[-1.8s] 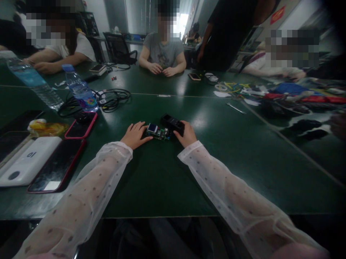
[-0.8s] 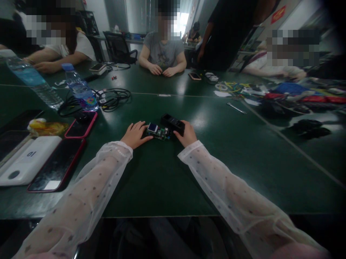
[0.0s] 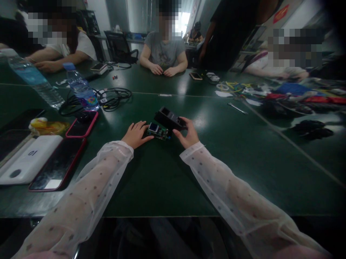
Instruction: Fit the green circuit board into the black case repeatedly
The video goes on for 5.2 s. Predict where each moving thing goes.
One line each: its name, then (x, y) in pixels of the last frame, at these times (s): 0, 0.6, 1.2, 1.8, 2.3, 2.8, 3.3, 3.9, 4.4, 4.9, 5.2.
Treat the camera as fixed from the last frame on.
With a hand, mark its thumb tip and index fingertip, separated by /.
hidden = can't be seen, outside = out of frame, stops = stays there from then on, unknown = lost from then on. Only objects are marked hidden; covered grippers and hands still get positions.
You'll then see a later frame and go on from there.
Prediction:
black plastic case: (170, 119) (161, 131) (161, 131) (161, 131) (161, 131) (161, 131) (162, 131) (177, 117) (175, 123) stops
right hand: (174, 131)/(180, 118) (167, 141)/(167, 126) (167, 140)/(167, 126) (167, 140)/(167, 125) (167, 140)/(167, 125) (167, 140)/(167, 125) (168, 139)/(168, 126) (179, 127)/(185, 117) (178, 130)/(182, 119) stops

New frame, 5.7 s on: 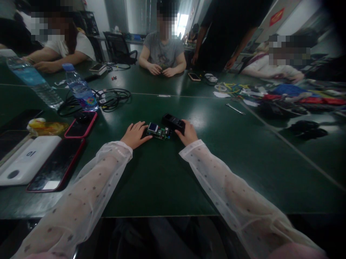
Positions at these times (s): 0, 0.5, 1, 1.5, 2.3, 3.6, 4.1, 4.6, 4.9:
black plastic case: (174, 123) (174, 123) (174, 123) (175, 119) (161, 131) stops
right hand: (177, 131)/(181, 120) (177, 131)/(180, 119) (176, 131)/(181, 120) (177, 128)/(183, 117) (166, 140)/(166, 126) stops

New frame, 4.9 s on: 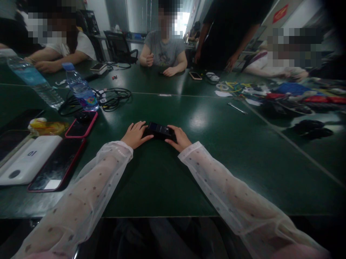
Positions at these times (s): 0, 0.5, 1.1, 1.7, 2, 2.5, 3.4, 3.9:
black plastic case: (161, 132) (161, 132) (164, 128) (174, 123) stops
right hand: (167, 140)/(167, 126) (167, 140)/(167, 126) (168, 137)/(171, 124) (176, 130)/(180, 120) stops

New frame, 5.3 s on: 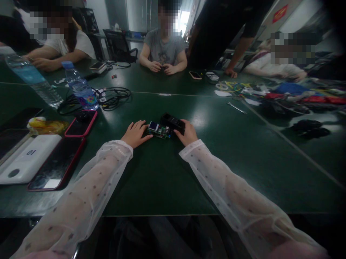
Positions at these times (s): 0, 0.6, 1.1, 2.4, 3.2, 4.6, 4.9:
black plastic case: (173, 123) (170, 119) (164, 127) (161, 131) (161, 131) (176, 116) (177, 122)
right hand: (175, 131)/(180, 120) (174, 130)/(179, 117) (169, 135)/(173, 121) (167, 139)/(167, 124) (167, 139)/(167, 124) (178, 125)/(184, 114) (179, 128)/(184, 118)

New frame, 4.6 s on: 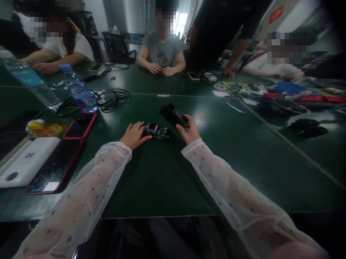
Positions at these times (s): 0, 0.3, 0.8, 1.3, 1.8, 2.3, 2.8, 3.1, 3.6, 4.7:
black plastic case: (174, 117) (175, 123) (175, 123) (175, 122) (175, 123) (175, 122) (175, 122) (173, 119) (161, 130) (160, 131)
right hand: (176, 126)/(182, 115) (178, 129)/(182, 119) (178, 129)/(182, 119) (178, 130)/(182, 118) (178, 130)/(182, 118) (178, 130)/(182, 118) (178, 130)/(182, 119) (176, 127)/(182, 115) (167, 138)/(167, 124) (166, 140)/(165, 125)

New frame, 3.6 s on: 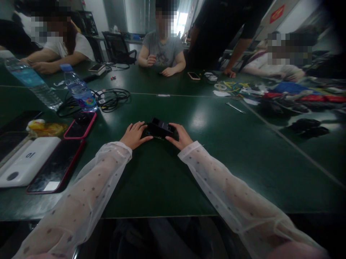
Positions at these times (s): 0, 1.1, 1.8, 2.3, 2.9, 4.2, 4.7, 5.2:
black plastic case: (162, 129) (160, 131) (160, 131) (160, 130) (161, 131) (175, 122) stops
right hand: (167, 138)/(168, 124) (166, 140)/(166, 124) (166, 139)/(166, 124) (166, 139)/(166, 124) (166, 139)/(167, 126) (178, 130)/(182, 119) stops

